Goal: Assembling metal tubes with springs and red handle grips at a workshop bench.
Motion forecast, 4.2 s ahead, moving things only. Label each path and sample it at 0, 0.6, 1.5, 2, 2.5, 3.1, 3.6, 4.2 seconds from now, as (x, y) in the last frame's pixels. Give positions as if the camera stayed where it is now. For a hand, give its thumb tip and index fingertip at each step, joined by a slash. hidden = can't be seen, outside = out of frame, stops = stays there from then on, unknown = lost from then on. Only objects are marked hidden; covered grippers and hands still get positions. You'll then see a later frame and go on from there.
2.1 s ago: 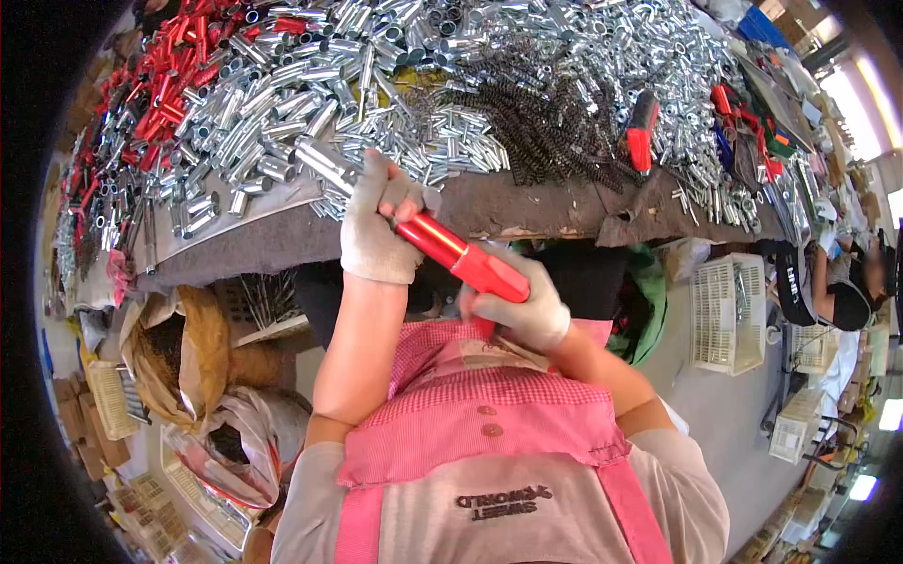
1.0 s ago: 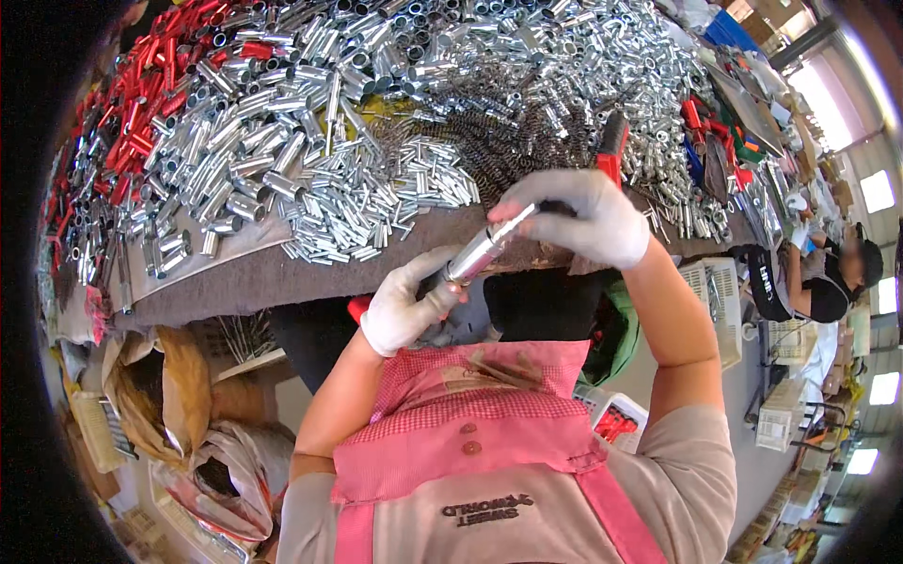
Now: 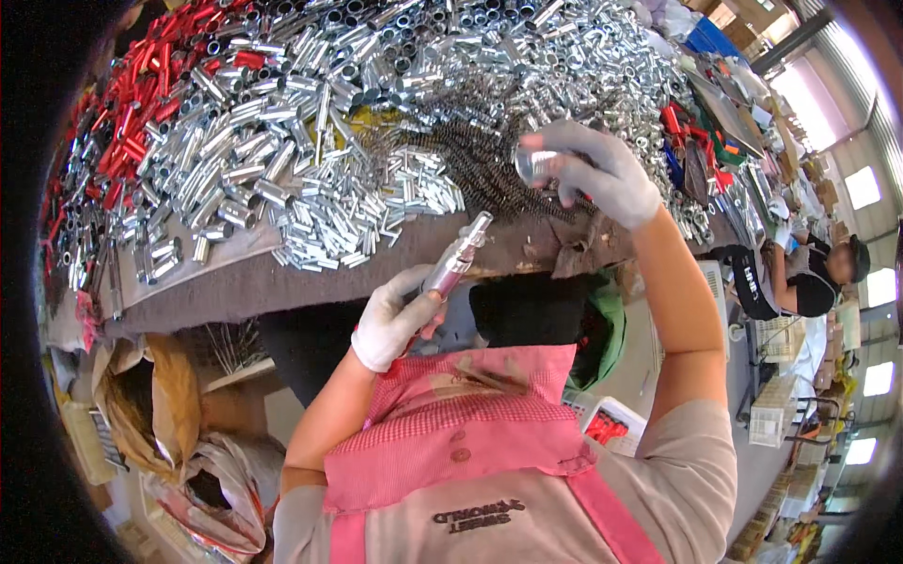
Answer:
assembled metal tube with red pistol grip: (423, 300) (419, 349) (419, 377) (375, 351) (452, 345) (439, 357) hidden hidden
small metal nozzle pin: (478, 227) (517, 298) (500, 292) (228, 269) hidden hidden hidden hidden
short metal end cap: (533, 164) (487, 319) (479, 313) (258, 289) hidden hidden hidden hidden
left hand: (437, 296)/(448, 282) (447, 356)/(456, 329) (441, 352)/(450, 345) (246, 279)/(269, 252) (428, 343)/(424, 340) (445, 355)/(449, 355) (438, 320)/(434, 314) (424, 318)/(420, 314)
right hand: (548, 171)/(526, 144) (507, 304)/(470, 241) (490, 316)/(459, 269) (461, 428)/(443, 360) (464, 387)/(467, 357) (446, 365)/(450, 348) (444, 354)/(446, 344) (437, 349)/(437, 344)

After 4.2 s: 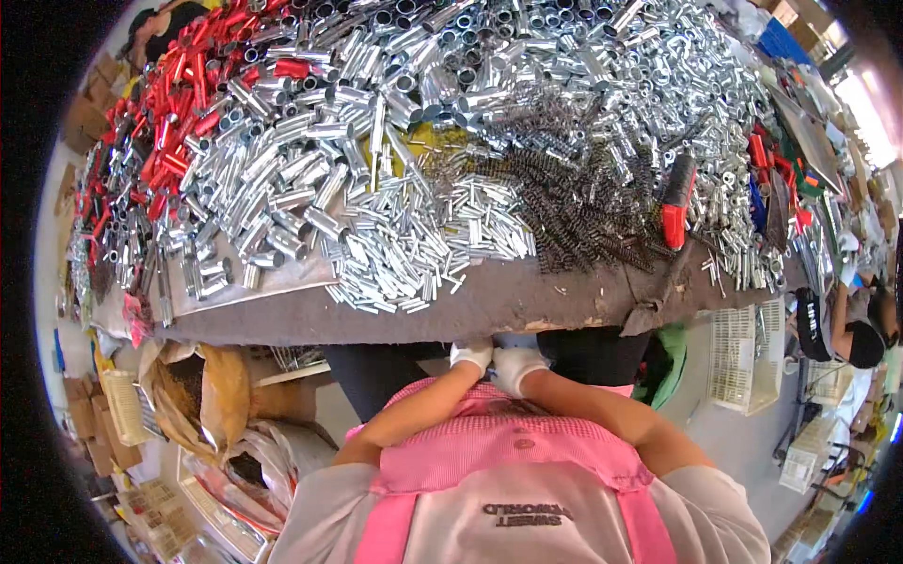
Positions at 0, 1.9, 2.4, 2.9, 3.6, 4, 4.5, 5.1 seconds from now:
long slotted metal tube: hidden hidden hidden (438, 78) (393, 317) (377, 304) (376, 275) (394, 281)
left hand: (486, 335)/(483, 329) (441, 331)/(452, 325) (348, 242)/(360, 233) (350, 114)/(344, 104) (401, 313)/(423, 285) (362, 289)/(383, 269) (359, 270)/(375, 242) (394, 284)/(401, 260)
right hand: (495, 370)/(495, 364) (687, 368)/(685, 360) (430, 161)/(440, 147) (478, 104)/(471, 87) (467, 327)/(442, 297) (456, 81)/(459, 57) (510, 40)/(503, 31) (421, 244)/(405, 237)

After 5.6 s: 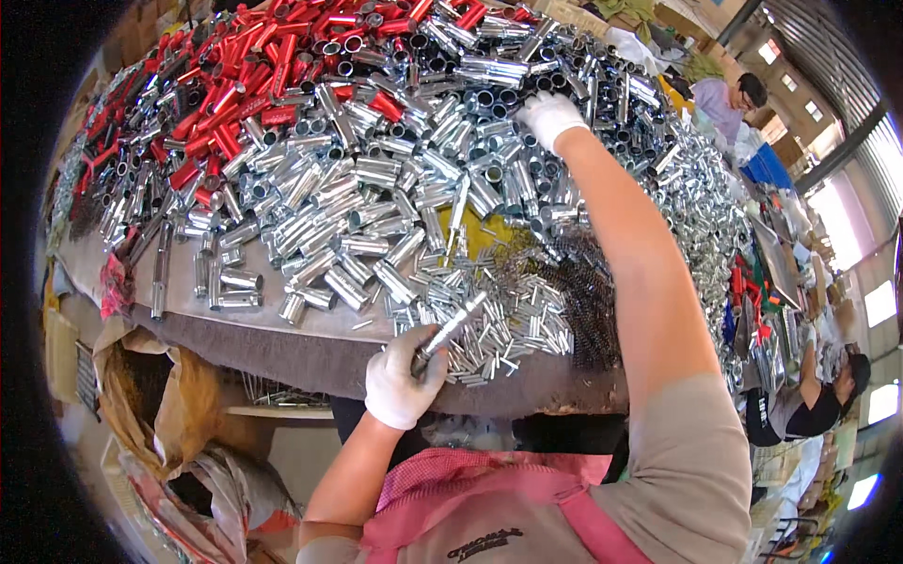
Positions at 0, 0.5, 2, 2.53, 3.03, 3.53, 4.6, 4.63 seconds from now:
long slotted metal tube: (443, 336) (479, 378) (468, 439) (452, 423) (453, 421) (418, 389) (223, 235) (223, 235)
wide metal sleeve: hidden (513, 355) (492, 398) (466, 380) (465, 401) (422, 344) (217, 213) (216, 212)
left hand: (439, 352)/(426, 330) (479, 384)/(483, 372) (458, 426)/(479, 416) (437, 406)/(457, 405) (458, 415)/(457, 388) (423, 394)/(415, 340) (235, 242)/(213, 229) (235, 242)/(215, 230)
right hand: (532, 121)/(529, 118) (567, 330)/(535, 322) (516, 363)/(510, 353) (516, 339)/(520, 327) (494, 404)/(485, 394) (467, 307)/(445, 326) (337, 110)/(328, 111) (356, 121)/(346, 123)

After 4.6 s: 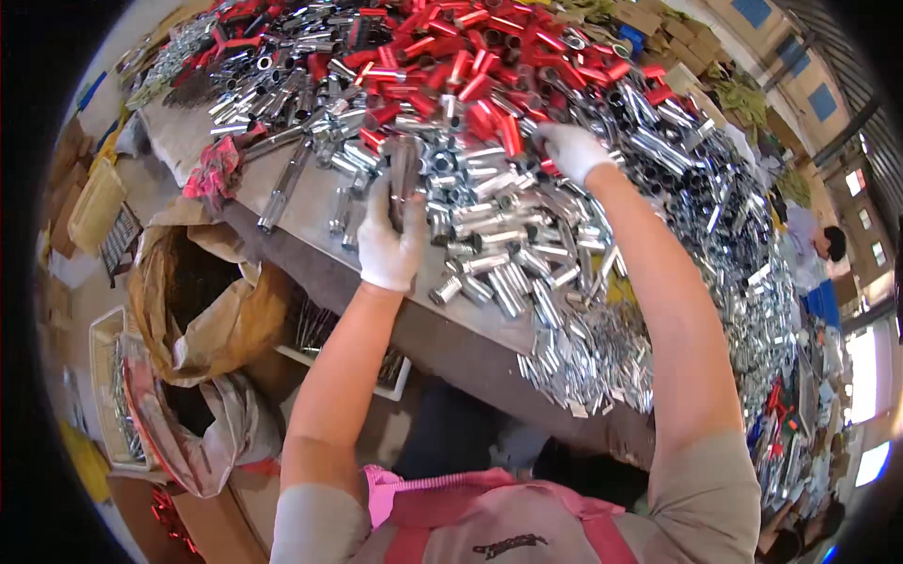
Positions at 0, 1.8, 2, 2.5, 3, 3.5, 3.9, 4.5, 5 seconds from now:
long slotted metal tube: (402, 186) (539, 479) (533, 481) (531, 471) (534, 473) (542, 465) (539, 465) hidden hidden
red cylindrical sleeve with label: hidden (572, 461) (563, 440) (557, 427) (562, 430) (572, 423) (569, 426) (595, 484) (594, 498)
left hand: (416, 200)/(392, 176) (573, 490)/(568, 463) (569, 470)/(566, 458) (565, 454)/(562, 444) (573, 457)/(568, 445) (582, 450)/(575, 437) (578, 454)/(571, 439) (587, 515)/(606, 470) (587, 522)/(602, 495)
right hand: (549, 143)/(535, 140) (622, 448)/(616, 421) (649, 367)/(649, 351) (671, 325)/(669, 305) (674, 327)/(678, 312) (683, 332)/(692, 317) (656, 336)/(660, 326) (635, 494)/(634, 483) (690, 461)/(692, 436)

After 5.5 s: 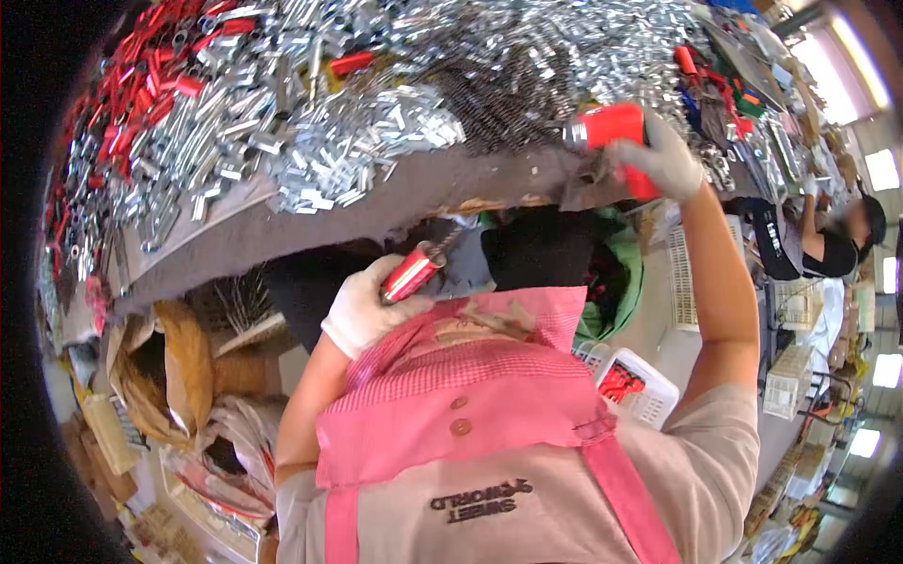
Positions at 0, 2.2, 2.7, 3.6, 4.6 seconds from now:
long slotted metal tube: hidden (294, 199) (324, 167) (463, 220) (464, 251)
red cylindrical sleeve with label: (412, 272) (393, 242) (401, 211) (444, 265) hidden
red and black pistol grip: (621, 138) (471, 299) (464, 248) (422, 308) hidden
left hand: (430, 305)/(414, 271) (271, 166)/(290, 185) (324, 129)/(346, 138) (458, 227)/(471, 210) (457, 260)/(472, 250)
right hand: (607, 148)/(597, 115) (485, 270)/(429, 286) (441, 279)/(438, 228) (622, 105)/(636, 96) (595, 102)/(589, 80)

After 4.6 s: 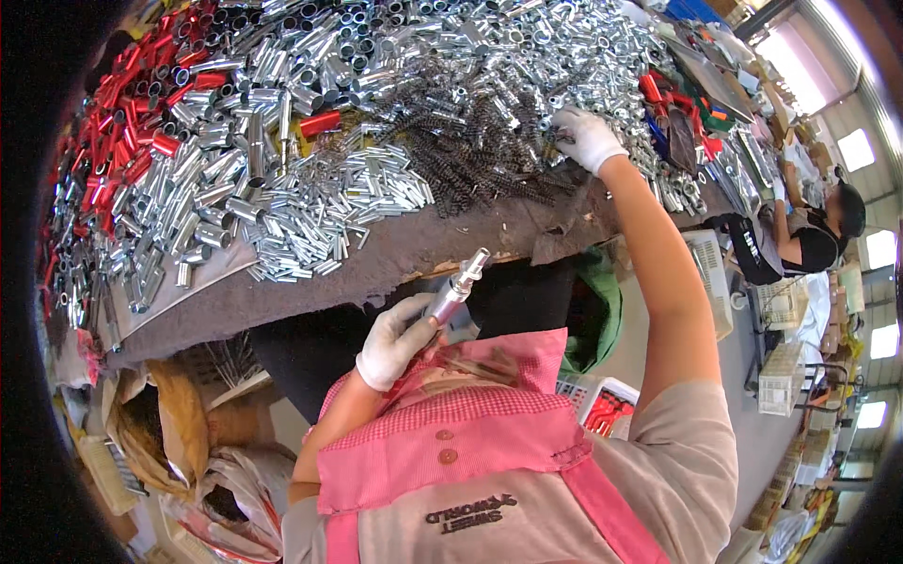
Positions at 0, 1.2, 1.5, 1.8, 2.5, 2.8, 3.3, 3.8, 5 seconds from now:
long slotted metal tube: (440, 310) (420, 330) (416, 335) (418, 343) (412, 332) (399, 331) (328, 362) (414, 340) hidden
red cylindrical sleeve with label: hidden hidden hidden hidden hidden hidden (403, 376) (443, 356) hidden
red and black pistol grip: hidden (329, 368) (330, 379) (329, 383) (302, 387) (302, 395) (476, 388) (464, 365) hidden
small metal nozzle pin: (476, 262) (489, 286) (489, 289) (490, 292) (474, 277) (465, 270) (248, 348) hidden hidden
short metal end cap: hidden (465, 300) (458, 299) (459, 318) (453, 303) (441, 290) (273, 353) hidden hidden
left hand: (433, 321)/(447, 308) (426, 342)/(433, 315) (424, 347)/(430, 324) (427, 354)/(435, 330) (424, 336)/(410, 310) (410, 335)/(401, 310) (229, 308)/(239, 291) (426, 344)/(427, 348) (425, 306)/(419, 310)
right hand: (561, 142)/(554, 120) (482, 284)/(448, 258) (488, 296)/(451, 238) (465, 315)/(429, 271) (474, 265)/(458, 248) (433, 300)/(428, 254) (464, 407)/(447, 361) (461, 382)/(455, 358) (427, 348)/(435, 339)

